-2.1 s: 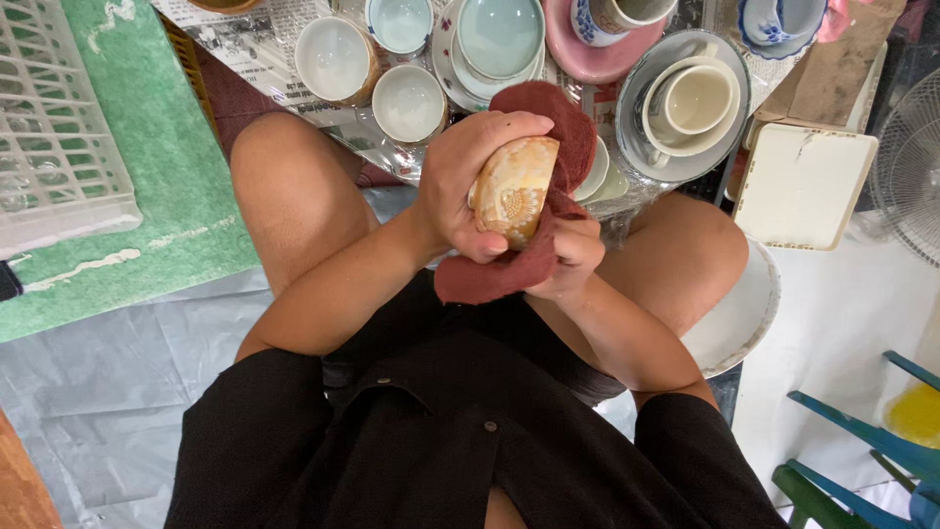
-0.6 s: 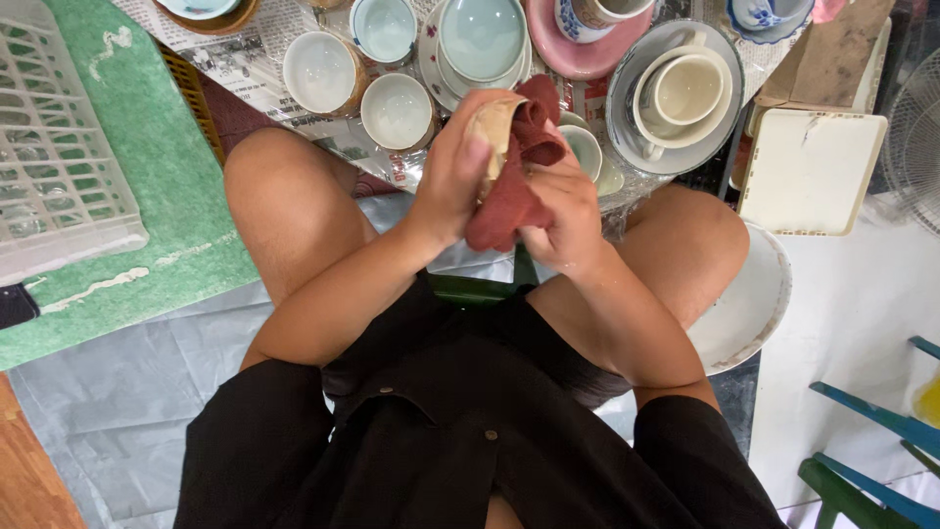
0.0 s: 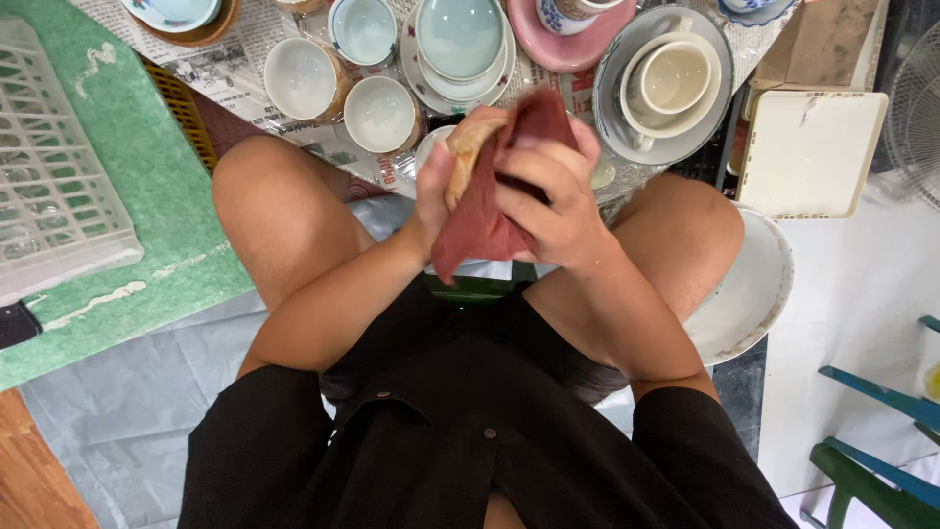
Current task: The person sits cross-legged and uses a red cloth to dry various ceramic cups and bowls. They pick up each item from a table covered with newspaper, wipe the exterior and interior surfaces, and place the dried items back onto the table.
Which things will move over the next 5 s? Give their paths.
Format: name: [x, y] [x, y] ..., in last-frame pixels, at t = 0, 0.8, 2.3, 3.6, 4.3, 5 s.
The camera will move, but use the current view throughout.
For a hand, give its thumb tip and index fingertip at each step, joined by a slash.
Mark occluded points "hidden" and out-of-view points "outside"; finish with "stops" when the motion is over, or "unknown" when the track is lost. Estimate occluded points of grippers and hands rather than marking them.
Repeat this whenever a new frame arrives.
red cloth: [492, 198] [512, 197] [513, 209] [541, 164] [547, 186] [541, 189]
tan patterned cup with white interior: [467, 154] hidden hidden hidden [511, 238] [518, 189]
left hand: [436, 136]/[518, 117] [545, 223]/[549, 160] [534, 239]/[543, 193] [549, 230]/[541, 163] [547, 277]/[537, 148] [554, 212]/[529, 123]
right hand: [480, 226]/[495, 181] [521, 256]/[559, 93] [552, 253]/[578, 136] [542, 206]/[566, 174] [535, 183]/[569, 126] [532, 155]/[559, 121]

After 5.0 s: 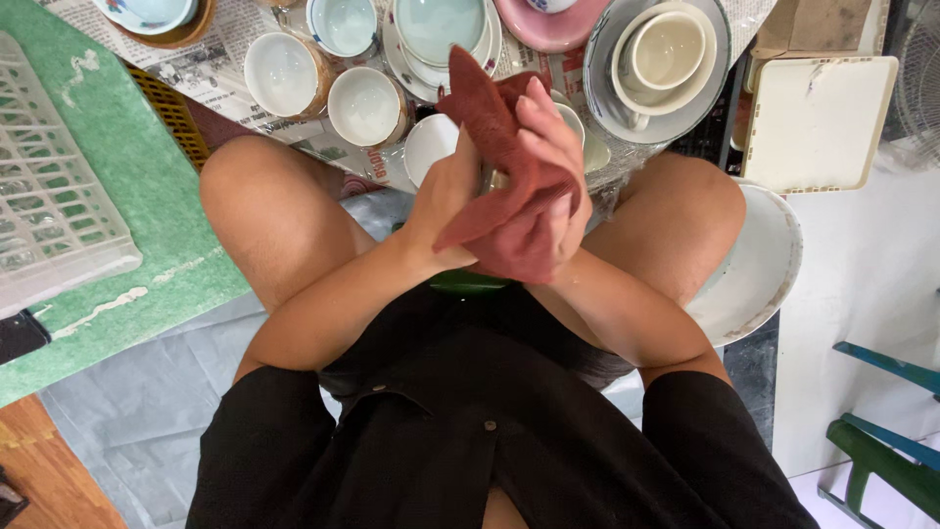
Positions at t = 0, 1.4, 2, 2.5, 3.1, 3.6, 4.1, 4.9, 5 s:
red cloth: [511, 184] [516, 137] [506, 186] [482, 169] [507, 129] [609, 95] [467, 123] [650, 96] [552, 138]
tan patterned cup with white interior: [496, 184] [494, 207] [466, 219] [473, 204] [482, 185] [443, 144] [453, 181] [499, 186] [484, 191]
left hand: [533, 204]/[502, 115] [529, 236]/[500, 119] [514, 247]/[504, 145] [521, 225]/[514, 143] [525, 224]/[471, 115] [466, 217]/[423, 82] [435, 182]/[474, 101] [481, 201]/[512, 123] [471, 179]/[515, 129]
right hand: [498, 149]/[523, 113] [561, 150]/[528, 84] [542, 226]/[545, 133] [545, 206]/[522, 135] [535, 147]/[520, 121] [663, 123]/[669, 96] [464, 245]/[470, 179] [657, 150]/[666, 116] [566, 215]/[548, 165]

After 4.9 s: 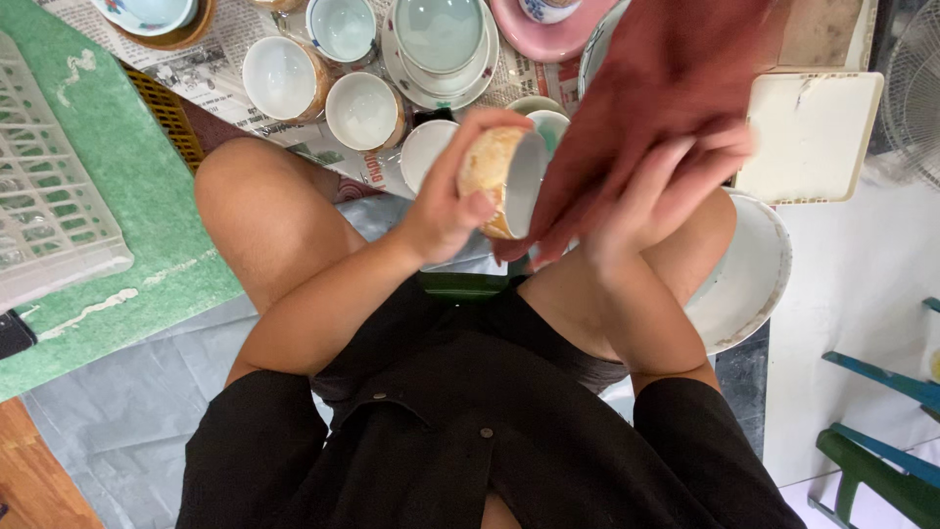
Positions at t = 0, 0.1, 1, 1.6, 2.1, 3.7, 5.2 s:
red cloth: [654, 96] [556, 135] [512, 213] [597, 165] [576, 119] [504, 100] [387, 223]
tan patterned cup with white interior: [502, 182] [487, 187] [474, 166] [452, 181] [488, 197] [502, 171] hidden
left hand: [485, 195]/[516, 120] [474, 175]/[519, 127] [493, 220]/[485, 108] [466, 261]/[418, 111] [495, 270]/[460, 124] [531, 236]/[498, 120] unknown
right hand: [660, 149]/[669, 115] [569, 212]/[552, 162] [515, 237]/[488, 192] [558, 185]/[514, 152] [558, 196]/[555, 140] [580, 162]/[527, 109] [428, 221]/[398, 204]

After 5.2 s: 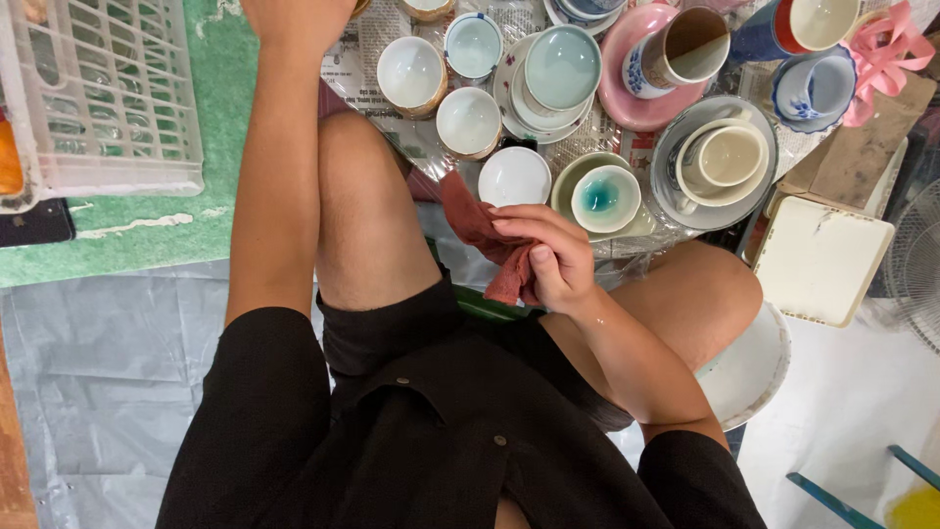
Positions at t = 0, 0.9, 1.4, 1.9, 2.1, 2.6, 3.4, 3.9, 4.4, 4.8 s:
red cloth: [492, 238] [503, 235] [557, 204] [565, 205] [572, 204] [725, 329] outside [828, 514] [616, 231] [492, 214]
tan patterned cup with white interior: [411, 75] [411, 75] [411, 75] [417, 75] [406, 58] [664, 221] [682, 385] [774, 422] hidden hidden
right hand: [534, 246]/[502, 224] [551, 235]/[512, 216] [633, 200]/[585, 156] [598, 210]/[581, 153] [608, 200]/[592, 144] [770, 336]/[758, 290] outside [846, 527]/[845, 513] [610, 322]/[635, 294] [518, 291]/[521, 246]

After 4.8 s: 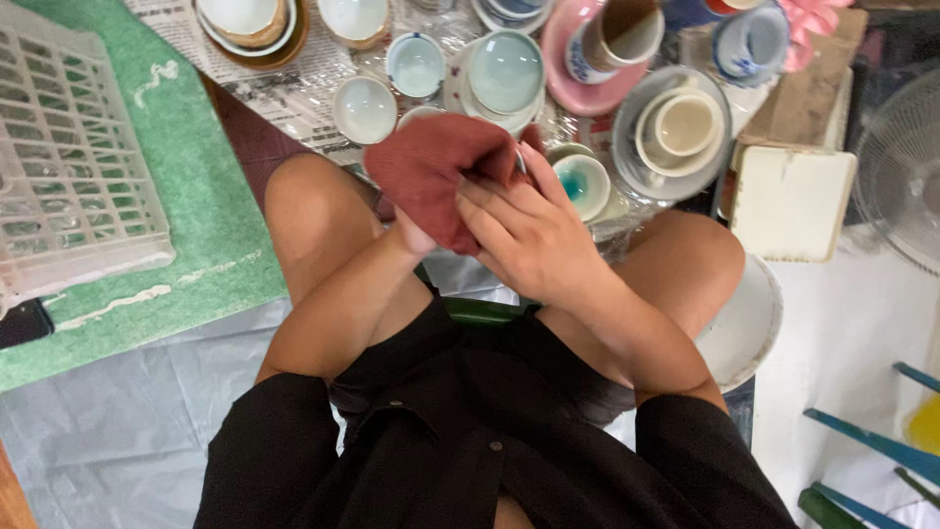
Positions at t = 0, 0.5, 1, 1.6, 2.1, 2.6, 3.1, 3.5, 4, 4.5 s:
red cloth: [433, 173] [502, 216] [526, 176] [657, 212] [524, 233] [599, 199] [652, 169] [546, 174] [530, 283] [539, 262]
tan patterned cup with white interior: hidden hidden [492, 198] [525, 191] [525, 179] [509, 184] [506, 177] [504, 163] [524, 201] [520, 204]
left hand: [505, 202]/[512, 159] [482, 247]/[527, 170] [512, 210]/[517, 130] [489, 162]/[549, 142] [516, 187]/[548, 163] [493, 195]/[534, 143] [462, 153]/[525, 130] [466, 155]/[526, 133] [523, 242]/[530, 156] [493, 233]/[532, 160]
right hand: [476, 247]/[468, 200] [497, 288]/[507, 246] [532, 241]/[523, 194] [536, 236]/[534, 188] [522, 252]/[522, 216] [551, 225]/[545, 203] [720, 193]/[770, 123] [541, 262]/[539, 229] [525, 249]/[510, 217] [517, 254]/[514, 221]

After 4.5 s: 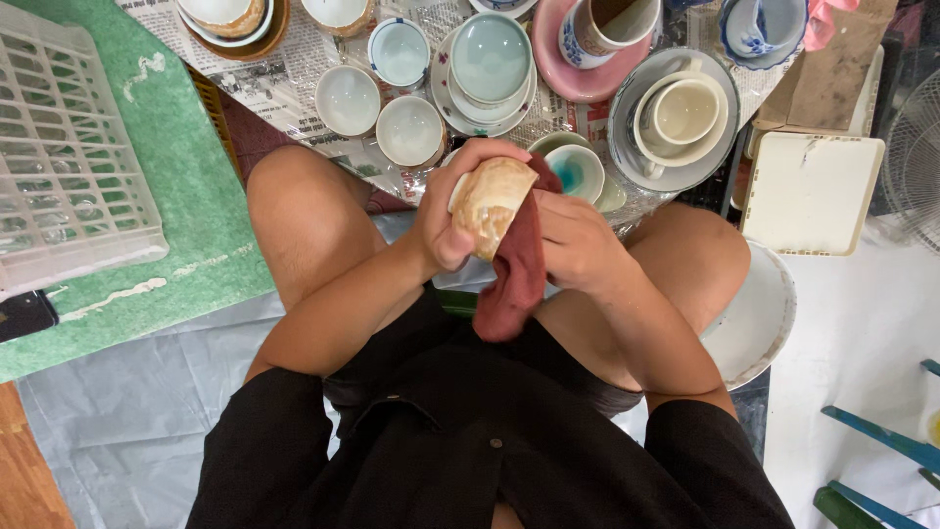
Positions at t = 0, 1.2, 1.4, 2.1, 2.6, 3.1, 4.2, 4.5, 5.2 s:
red cloth: [517, 264] [511, 237] [530, 223] [690, 175] [492, 218] [465, 209] [514, 177] [527, 142] [494, 186]
tan patterned cup with white interior: [493, 206] [497, 192] [501, 183] [483, 185] hidden hidden [485, 221] [465, 194] hidden
left hand: [464, 236]/[514, 158] [482, 155]/[521, 179] [490, 196]/[516, 154] [474, 256]/[456, 124] [540, 227]/[552, 175] [492, 246]/[520, 195] [472, 201]/[511, 158] [440, 193]/[500, 139] [483, 249]/[511, 181]
right hand: [496, 256]/[490, 223] [501, 237]/[493, 201] [499, 231]/[499, 192] [548, 225]/[580, 162] [516, 237]/[506, 189] [514, 292]/[503, 247] [533, 258]/[533, 210] [482, 249]/[506, 161] [482, 274]/[528, 215]

